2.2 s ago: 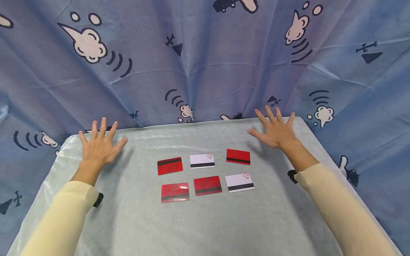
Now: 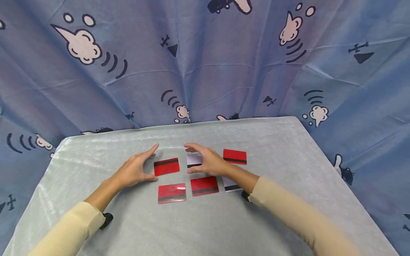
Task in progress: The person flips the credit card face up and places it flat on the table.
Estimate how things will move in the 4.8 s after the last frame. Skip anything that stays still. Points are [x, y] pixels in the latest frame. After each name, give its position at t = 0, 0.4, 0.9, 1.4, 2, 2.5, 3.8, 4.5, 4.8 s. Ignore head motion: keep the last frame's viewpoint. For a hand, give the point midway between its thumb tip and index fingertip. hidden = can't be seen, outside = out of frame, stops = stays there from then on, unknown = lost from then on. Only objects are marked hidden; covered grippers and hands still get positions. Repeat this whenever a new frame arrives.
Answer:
left hand: [165, 161] [166, 162] [164, 161] [164, 160] [164, 159] [164, 157] [170, 150] stops
right hand: [192, 159] [187, 161] [182, 161] [181, 160] [181, 161] [182, 160] [182, 159] [173, 157] [173, 157]

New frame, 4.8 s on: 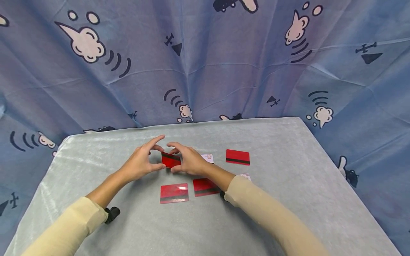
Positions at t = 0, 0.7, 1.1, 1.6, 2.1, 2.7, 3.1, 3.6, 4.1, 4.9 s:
red VIP card: [170, 160] [171, 156] [168, 150] [164, 149] [164, 150] [166, 153] [167, 154] [167, 157] [167, 156] [170, 157]
right hand: [176, 157] [176, 153] [174, 148] [171, 146] [170, 146] [168, 143] [166, 143] [169, 143] [177, 145] [186, 149]

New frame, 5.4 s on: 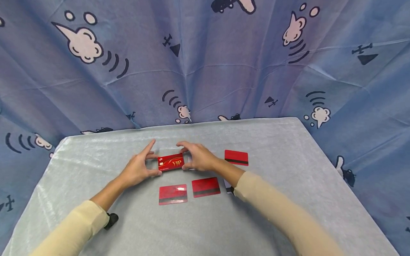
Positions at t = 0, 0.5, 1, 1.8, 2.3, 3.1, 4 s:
left hand: [166, 156] [167, 158] [168, 159] [168, 159] [180, 153] [196, 156] [198, 156]
right hand: [186, 156] [186, 159] [186, 160] [193, 159] [209, 158] [215, 158] [215, 159]

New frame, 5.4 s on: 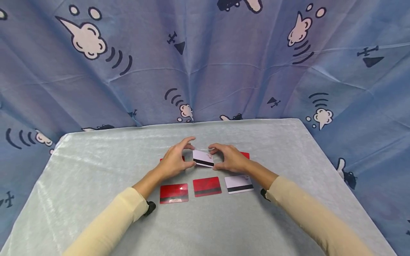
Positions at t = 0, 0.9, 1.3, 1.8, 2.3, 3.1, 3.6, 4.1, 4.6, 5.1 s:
white floral card: [203, 159] [206, 157] [206, 157] [206, 156] [206, 156] [207, 156] [205, 152] [203, 149] stops
right hand: [217, 158] [217, 158] [218, 158] [213, 154] [209, 153] [209, 153] [209, 149] [206, 143] stops

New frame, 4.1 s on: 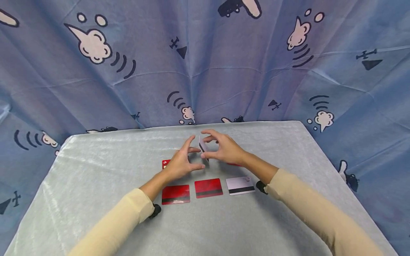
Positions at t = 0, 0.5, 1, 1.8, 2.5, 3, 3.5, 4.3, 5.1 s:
white floral card: [204, 150] [203, 151] [204, 152] [204, 154] [205, 153] [206, 156] [206, 157] [206, 161] [205, 162]
right hand: [208, 144] [206, 143] [205, 143] [207, 138] [216, 144] [220, 149] [220, 152] [220, 159] [219, 160]

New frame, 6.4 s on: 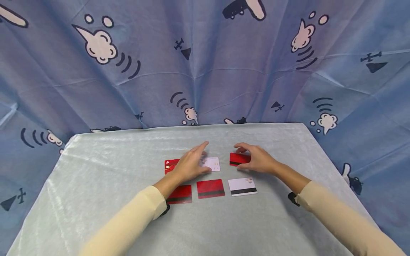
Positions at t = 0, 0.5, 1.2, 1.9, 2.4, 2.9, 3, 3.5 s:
left hand: [217, 155] [232, 155] [236, 152] unknown
right hand: [242, 157] [252, 159] stops

